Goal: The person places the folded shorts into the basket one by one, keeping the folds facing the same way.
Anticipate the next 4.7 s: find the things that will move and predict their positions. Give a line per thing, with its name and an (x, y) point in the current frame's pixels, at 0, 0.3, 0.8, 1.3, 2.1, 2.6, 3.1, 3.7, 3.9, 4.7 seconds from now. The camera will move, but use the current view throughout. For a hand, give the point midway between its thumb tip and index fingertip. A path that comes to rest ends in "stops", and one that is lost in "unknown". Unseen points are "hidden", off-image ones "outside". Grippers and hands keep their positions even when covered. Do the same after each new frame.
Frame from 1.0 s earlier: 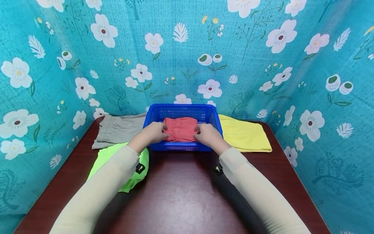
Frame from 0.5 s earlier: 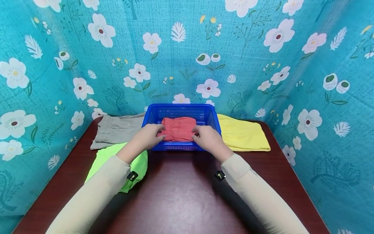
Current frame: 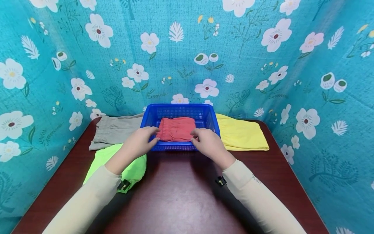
neon green folded shorts: (117, 166) (117, 166) (117, 166) (117, 166) (117, 166) (118, 168) (119, 168) (120, 168) (121, 168) (126, 171)
left hand: (163, 135) (159, 139) (145, 149) (131, 159) (118, 166) (121, 171) (122, 171) (123, 172) (124, 172) (129, 174)
right hand: (194, 137) (191, 139) (179, 146) (165, 155) (146, 165) (136, 170) (132, 174) (132, 177) (134, 178) (139, 183)

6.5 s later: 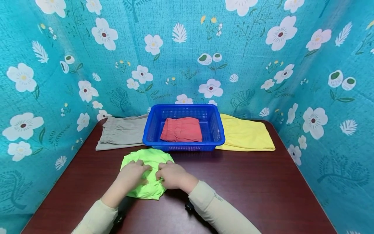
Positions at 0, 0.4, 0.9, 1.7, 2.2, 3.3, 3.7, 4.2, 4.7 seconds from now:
neon green folded shorts: (146, 173) (150, 173) (154, 173) (164, 172) (168, 172) (179, 171) stops
left hand: (153, 177) (157, 177) (161, 177) (170, 177) (174, 177) (186, 173) (182, 170) (179, 167) (175, 165)
right hand: (164, 182) (168, 182) (172, 182) (183, 181) (187, 181) (201, 178) (201, 178) (201, 178) (199, 176)

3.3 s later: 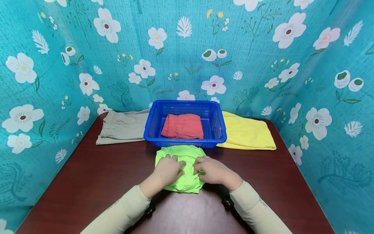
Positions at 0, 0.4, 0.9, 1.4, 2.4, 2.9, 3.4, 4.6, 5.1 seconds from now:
left hand: (187, 170) (183, 167) (181, 165) (177, 162) (166, 157) (166, 155) (168, 157) (170, 154) (169, 154)
right hand: (202, 176) (203, 176) (202, 175) (201, 173) (208, 156) (211, 156) (208, 160) (209, 168) (205, 166)

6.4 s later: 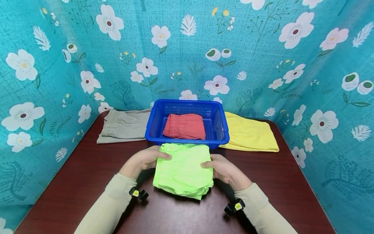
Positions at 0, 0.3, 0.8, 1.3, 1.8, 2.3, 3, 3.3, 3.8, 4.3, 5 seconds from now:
neon green folded shorts: (184, 170) (184, 170) (184, 169) (184, 161) (183, 148) (183, 133) (185, 117) (186, 113) (186, 113) (187, 116) (186, 118)
left hand: (176, 156) (176, 155) (175, 154) (174, 146) (172, 132) (173, 118) (177, 102) (177, 100) (178, 101) (180, 103) (179, 105)
right hand: (203, 164) (203, 162) (203, 160) (204, 152) (204, 138) (204, 124) (207, 109) (206, 107) (204, 108) (205, 111) (204, 114)

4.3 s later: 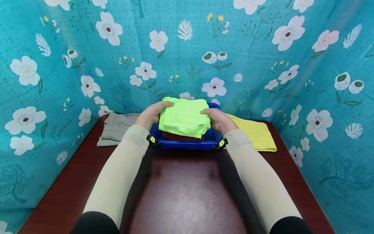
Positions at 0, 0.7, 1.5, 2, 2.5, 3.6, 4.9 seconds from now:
neon green folded shorts: (185, 117) (185, 119) (186, 123) (186, 124) stops
left hand: (178, 105) (178, 107) (177, 112) (176, 114) (174, 115) (173, 117) (173, 120)
right hand: (203, 112) (202, 115) (204, 120) (203, 122) stops

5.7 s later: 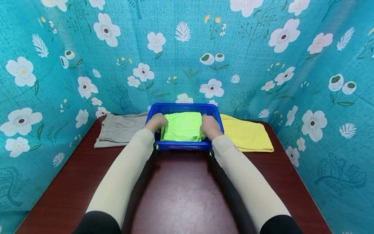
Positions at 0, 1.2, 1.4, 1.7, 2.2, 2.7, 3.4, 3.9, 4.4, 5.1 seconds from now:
right hand: (207, 120) (205, 126) (205, 128) (207, 129) (212, 131) (220, 130) (235, 129) (240, 134) (246, 133) (255, 135)

